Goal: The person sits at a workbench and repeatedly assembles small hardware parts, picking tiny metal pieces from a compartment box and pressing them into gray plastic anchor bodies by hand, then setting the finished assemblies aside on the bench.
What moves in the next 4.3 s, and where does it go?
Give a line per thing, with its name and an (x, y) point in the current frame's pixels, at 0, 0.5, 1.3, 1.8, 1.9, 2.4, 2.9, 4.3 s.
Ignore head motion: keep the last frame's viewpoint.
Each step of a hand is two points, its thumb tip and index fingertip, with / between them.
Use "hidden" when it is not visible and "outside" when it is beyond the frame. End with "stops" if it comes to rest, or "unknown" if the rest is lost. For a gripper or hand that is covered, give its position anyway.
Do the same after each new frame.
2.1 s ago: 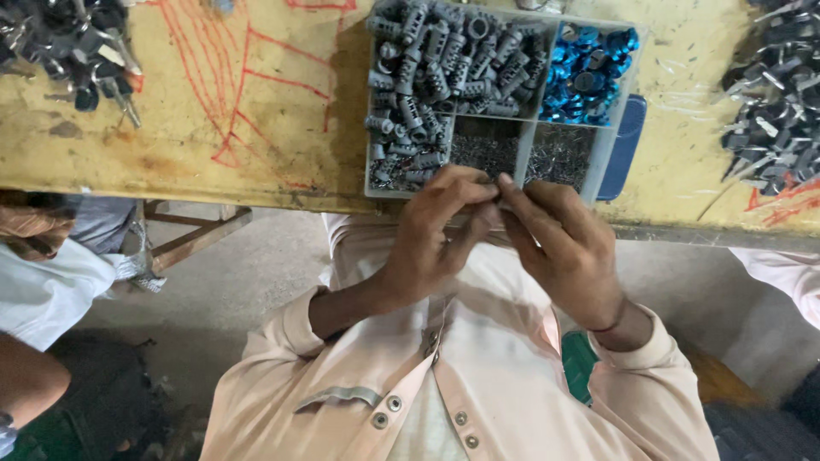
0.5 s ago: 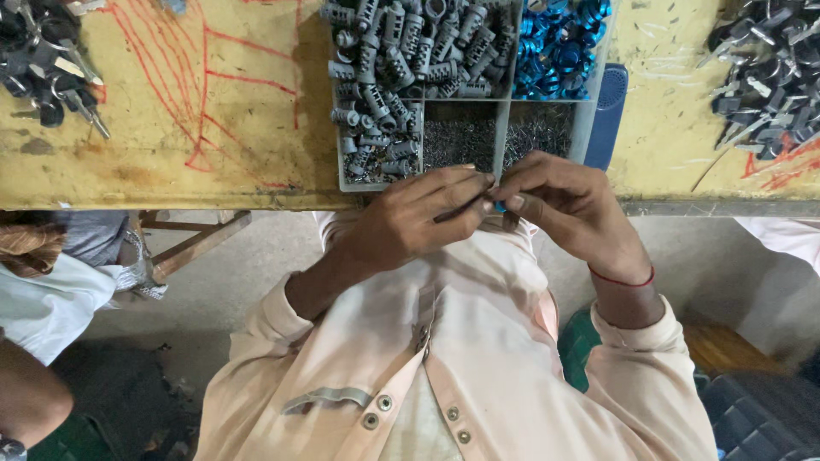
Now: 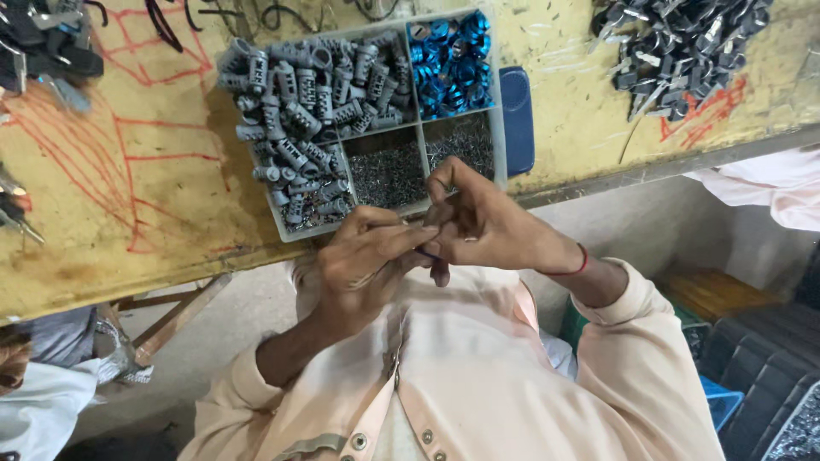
gray slotted lock cylinder: (423, 218) (414, 220) (422, 228) (424, 218) (427, 211) (425, 212) (436, 211) (554, 74)
shiny blue cap: (435, 219) (425, 220) (435, 229) (437, 218) (439, 212) (435, 210) hidden (566, 86)
black-headed keys on a ring: hidden hidden (598, 74) (617, 110) (564, 194) (473, 197) (478, 197) (585, 105)
left hand: (422, 257)/(430, 227) (421, 225)/(424, 203) (425, 237)/(435, 216) (423, 226)/(433, 202) (423, 222)/(432, 198) (411, 225)/(421, 197) (431, 235)/(421, 194) (315, 216)/(316, 207)
right hand: (432, 248)/(433, 202) (642, 50)/(653, 27) (613, 83)/(642, 58) (621, 107)/(617, 106) (562, 163)/(554, 161) (482, 195)/(467, 175) (512, 175)/(506, 124) (412, 172)/(410, 163)

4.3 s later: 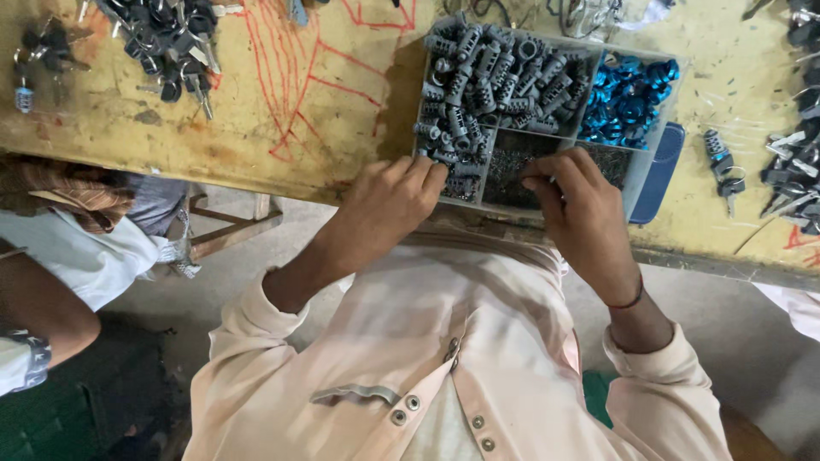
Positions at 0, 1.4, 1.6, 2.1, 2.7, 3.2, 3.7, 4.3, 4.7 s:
tiny metal piece with spring: hidden (534, 213) (531, 214) (512, 220) (521, 227) (527, 227) (529, 233) (513, 245) (517, 230)
left hand: (424, 188)/(429, 182) (523, 216)/(526, 202) (520, 216)/(522, 198) (508, 222)/(511, 216) (516, 228)/(514, 221) (521, 229)/(519, 221) (517, 232)/(525, 223) (506, 246)/(509, 245) (505, 230)/(515, 228)
right hand: (530, 183)/(534, 174) (545, 212)/(526, 212) (540, 211)/(531, 212) (579, 203)/(588, 192) (606, 200)/(616, 194) (593, 204)/(598, 201) (537, 240)/(545, 233) (552, 198)/(565, 176) (553, 179)/(566, 166)

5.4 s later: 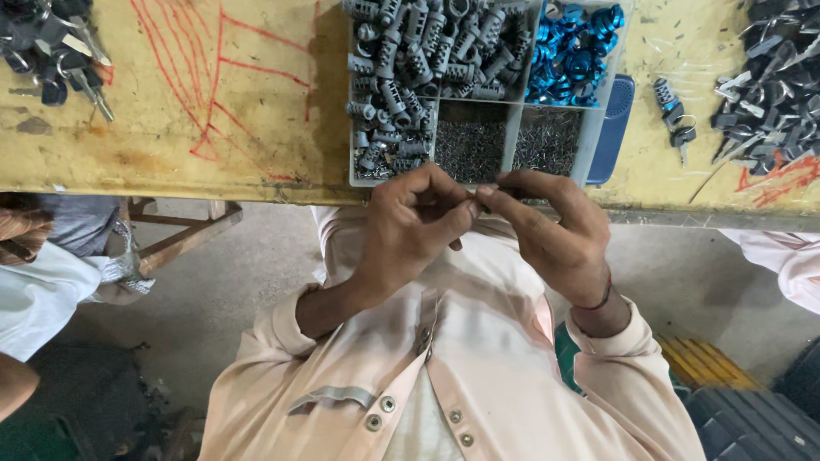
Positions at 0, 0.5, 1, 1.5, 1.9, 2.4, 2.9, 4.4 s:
gray slotted lock cylinder: (664, 93) (664, 93) (664, 93) (664, 93) (664, 93) (664, 93) (664, 93) (540, 252)
shiny blue cap: (671, 109) (671, 109) (671, 109) (671, 109) (671, 109) (671, 109) (671, 109) (536, 232)
black-headed keys on a ring: (682, 133) (682, 133) (682, 133) (682, 133) (682, 133) (682, 133) (682, 133) (507, 204)
gray slotted lock cylinder: (482, 200) (474, 210) (491, 217) (484, 218) (496, 191) (484, 197) hidden hidden
shiny blue cap: hidden hidden hidden hidden (511, 194) (495, 203) (468, 230) hidden
left hand: (473, 207)/(465, 206) (470, 221)/(472, 204) (486, 227)/(489, 211) (480, 224)/(486, 212) (472, 221)/(488, 204) (470, 226)/(479, 214) (465, 239)/(481, 211) (480, 228)/(483, 221)
right hand: (511, 210)/(491, 194) (574, 76)/(581, 65) (587, 59)/(589, 48) (606, 46)/(609, 41) (519, 205)/(516, 182) (505, 206)/(494, 191) (471, 233)/(482, 190) (512, 242)/(524, 167)

